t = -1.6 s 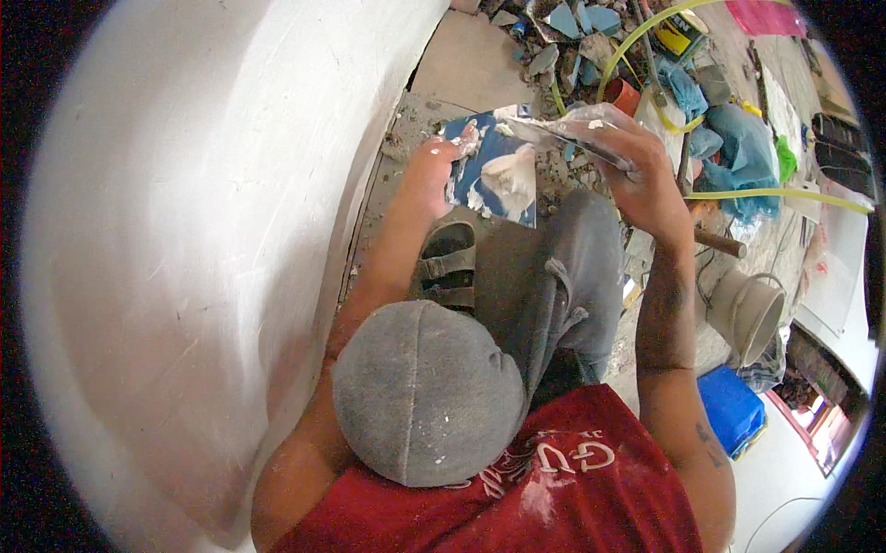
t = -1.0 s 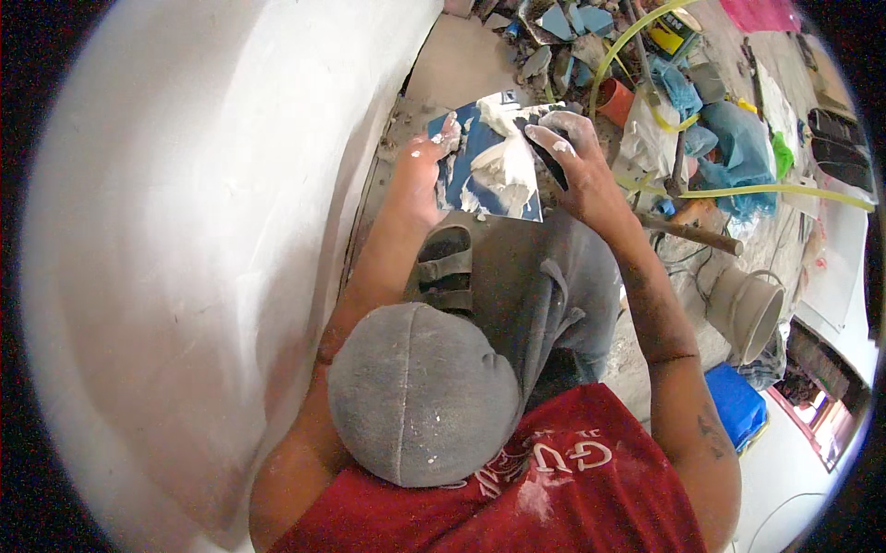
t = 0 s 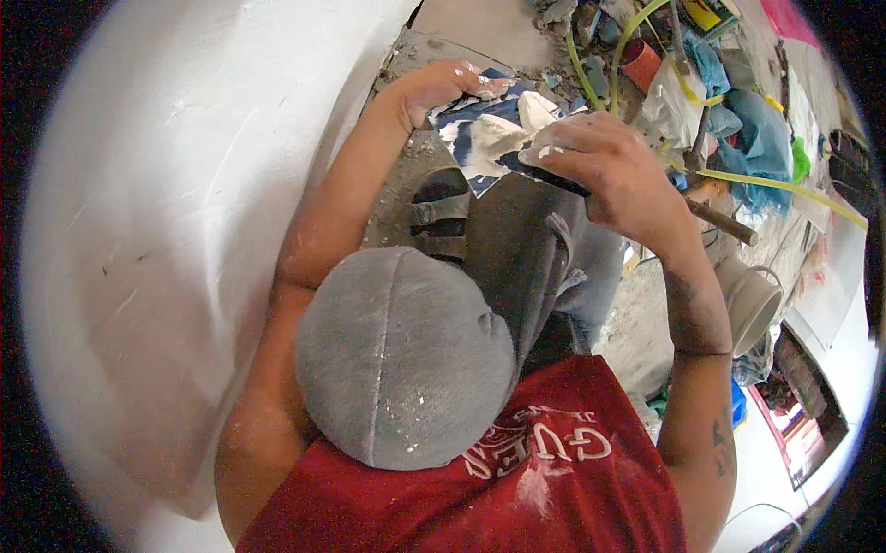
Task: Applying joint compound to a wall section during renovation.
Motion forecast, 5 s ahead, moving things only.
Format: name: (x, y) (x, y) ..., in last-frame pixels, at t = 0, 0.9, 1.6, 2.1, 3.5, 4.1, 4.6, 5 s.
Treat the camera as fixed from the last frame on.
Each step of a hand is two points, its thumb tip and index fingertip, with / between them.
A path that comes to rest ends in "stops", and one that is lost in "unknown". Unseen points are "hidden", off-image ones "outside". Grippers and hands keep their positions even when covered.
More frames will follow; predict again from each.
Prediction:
blue steel scraper blade heaped with compound: (491, 133) (476, 111) (494, 201) (499, 192) (501, 195) (499, 195) (501, 192) (531, 109)
dark blue steel scraper blade with compound on its edge: (551, 155) (628, 91) outside outside outside outside outside outside
left hand: (490, 99)/(509, 95) (435, 101)/(453, 88) (475, 176)/(489, 173) (484, 178)/(501, 174) (483, 182)/(498, 179) (485, 180)/(503, 177) (485, 180)/(501, 174) (506, 86)/(523, 81)
right hand: (593, 185)/(543, 155) (648, 97)/(650, 62) outside outside outside outside outside (652, 3)/outside

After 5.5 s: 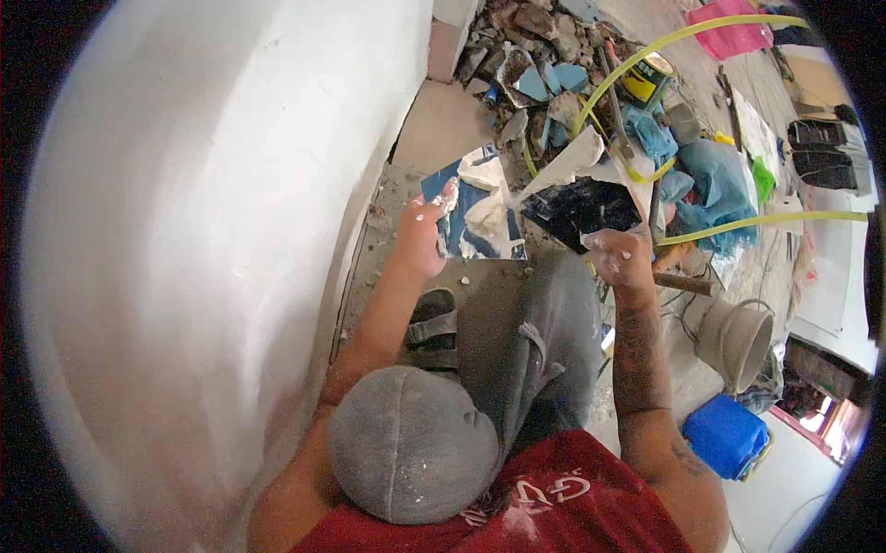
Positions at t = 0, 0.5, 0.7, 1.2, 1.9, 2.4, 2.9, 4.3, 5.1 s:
blue steel scraper blade heaped with compound: (475, 207) (465, 213) (466, 215) (458, 188) (448, 189) (455, 194) (480, 224) (469, 224) (464, 223)
dark blue steel scraper blade with compound on its edge: (581, 198) (599, 180) (589, 196) (595, 179) (524, 225) (518, 223) (620, 13) outside outside
left hand: (464, 213)/(458, 191) (451, 232)/(445, 194) (463, 228)/(452, 186) (447, 220)/(432, 172) (433, 175)/(435, 172) (425, 184)/(432, 167) (455, 205)/(464, 194) (442, 209)/(456, 207) (438, 213)/(449, 207)
right hand: (592, 253)/(599, 180) (635, 218)/(625, 164) (618, 211)/(600, 171) (597, 212)/(613, 179) (529, 244)/(524, 210) (509, 243)/(497, 210) (615, 53)/(627, 1) unknown

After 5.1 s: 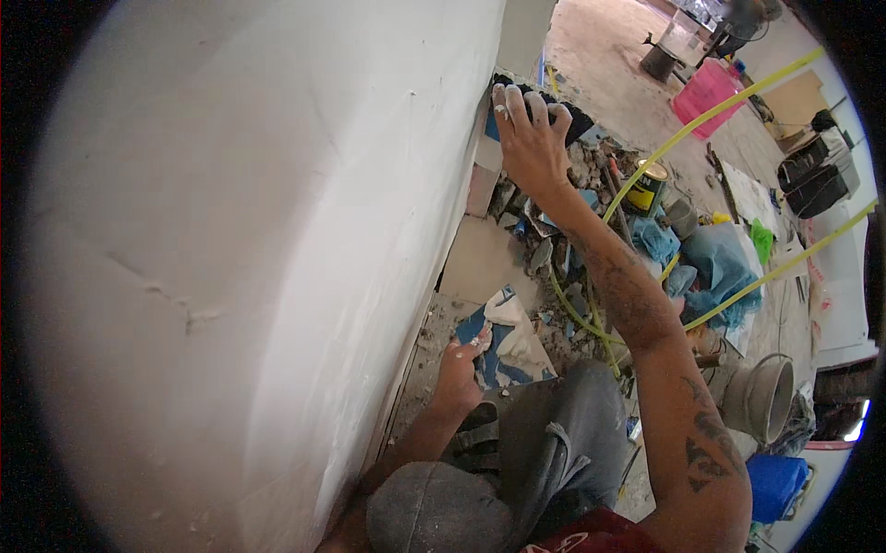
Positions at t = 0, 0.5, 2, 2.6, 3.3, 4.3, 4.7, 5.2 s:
blue steel scraper blade heaped with compound: (505, 340) (504, 340) (506, 342) (507, 342) (502, 315) (493, 309) (489, 314) (484, 338)
dark blue steel scraper blade with compound on its edge: (537, 113) (529, 134) (509, 191) (512, 209) (586, 313) (556, 343) (537, 358) (573, 292)
left hand: (485, 333)/(493, 328) (489, 336)/(495, 329) (485, 334)/(493, 329) (488, 333)/(498, 333) (483, 320)/(477, 304) (481, 301)/(482, 296) (485, 303)/(481, 307) (473, 323)/(473, 328)
right hand: (508, 125)/(504, 103) (504, 146)/(500, 116) (490, 204)/(485, 178) (490, 223)/(486, 206) (595, 328)/(603, 300) (585, 361)/(550, 332) (554, 365)/(528, 345) (589, 322)/(566, 284)

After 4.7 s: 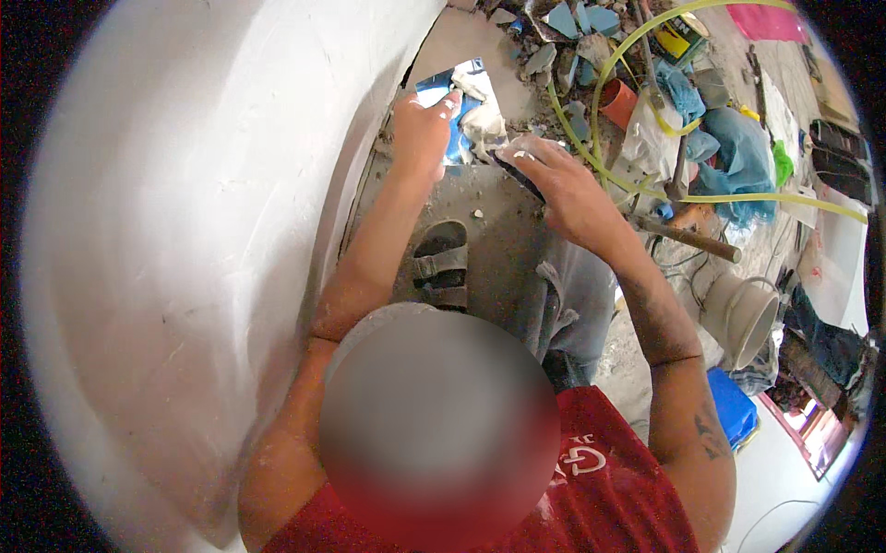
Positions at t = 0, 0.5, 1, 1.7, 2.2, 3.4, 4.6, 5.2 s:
blue steel scraper blade heaped with compound: (464, 111) (457, 143) (495, 245) (499, 249) (496, 248) (487, 224) (466, 117) (458, 114)
dark blue steel scraper blade with compound on its edge: (523, 171) (581, 96) outside outside outside outside (543, 137) (582, 140)
left hand: (460, 96)/(454, 101) (444, 125)/(444, 131) (492, 229)/(495, 228) (496, 231)/(495, 222) (493, 233)/(495, 230) (478, 210)/(484, 211) (448, 107)/(449, 109) (435, 100)/(433, 95)
right hand: (544, 186)/(513, 152) (597, 141)/(575, 84) outside outside outside (552, 25)/outside (549, 179)/(546, 107) (554, 171)/(561, 120)

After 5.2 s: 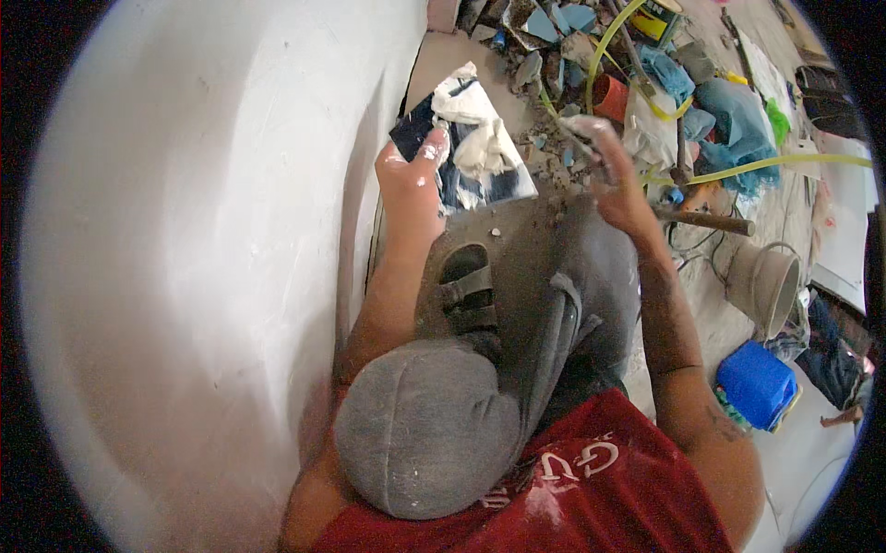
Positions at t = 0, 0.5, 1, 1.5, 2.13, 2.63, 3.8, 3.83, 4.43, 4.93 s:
blue steel scraper blade heaped with compound: (465, 141) (456, 139) (458, 145) (487, 196) (516, 250) (520, 252) (521, 252) (521, 253) (519, 252) (515, 246)
dark blue steel scraper blade with compound on its edge: (587, 147) (519, 186) (517, 202) (568, 166) outside outside outside outside outside (532, 34)
left hand: (440, 131)/(438, 126) (447, 130)/(449, 129) (444, 130)/(444, 134) (470, 184)/(470, 190) (503, 242)/(515, 242) (505, 244)/(516, 240) (507, 244)/(517, 242) (507, 244)/(517, 241) (505, 244)/(513, 240) (501, 235)/(510, 235)
right hand: (565, 182)/(563, 131) (544, 213)/(502, 169) (565, 210)/(512, 188) (594, 170)/(560, 147) (486, 38)/(474, 27) (474, 16)/(469, 6) (471, 12)/outside (470, 12)/outside (481, 16)/(457, 6) (534, 73)/(501, 55)

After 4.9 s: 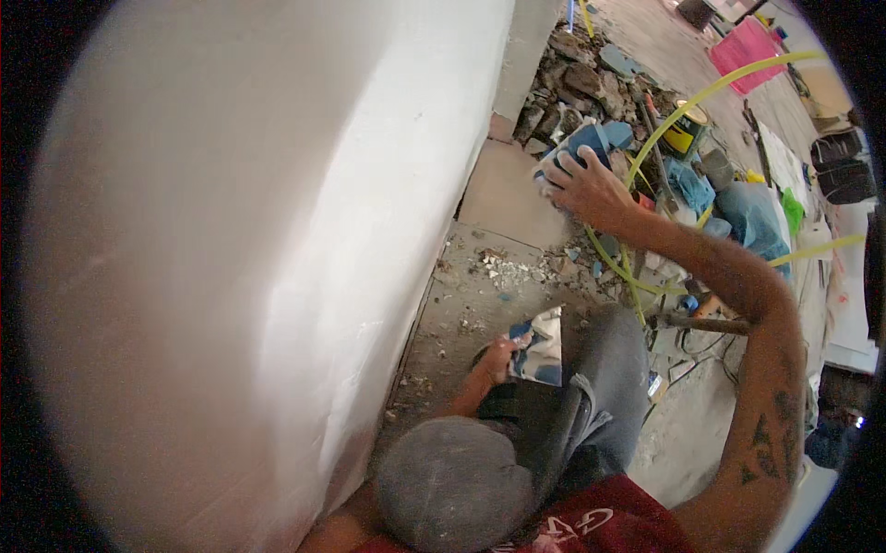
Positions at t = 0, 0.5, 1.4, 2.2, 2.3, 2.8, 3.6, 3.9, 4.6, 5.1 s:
blue steel scraper blade heaped with compound: (539, 346) (522, 253) (506, 246) (527, 315) (542, 343) (530, 347) (532, 351) (529, 353) (529, 346) (510, 252)
dark blue steel scraper blade with compound on its edge: (574, 155) (591, 259) (558, 292) (559, 166) (541, 150) (509, 114) (510, 109) (512, 109) (568, 154) (597, 256)
left hand: (527, 334)/(535, 335) (510, 244)/(509, 241) (497, 239)/(498, 238) (515, 305)/(511, 307) (527, 332)/(526, 331) (522, 338)/(528, 338) (521, 338)/(531, 336) (519, 342)/(531, 340) (513, 343)/(519, 337) (498, 245)/(495, 242)
right hand: (573, 192)/(547, 173) (592, 300)/(596, 238) (580, 312)/(549, 275) (551, 213)/(540, 204) (532, 195)/(526, 190) (512, 152)/(511, 143) (517, 144)/(507, 134) (521, 142)/(500, 134) (563, 198)/(544, 183) (606, 292)/(607, 228)

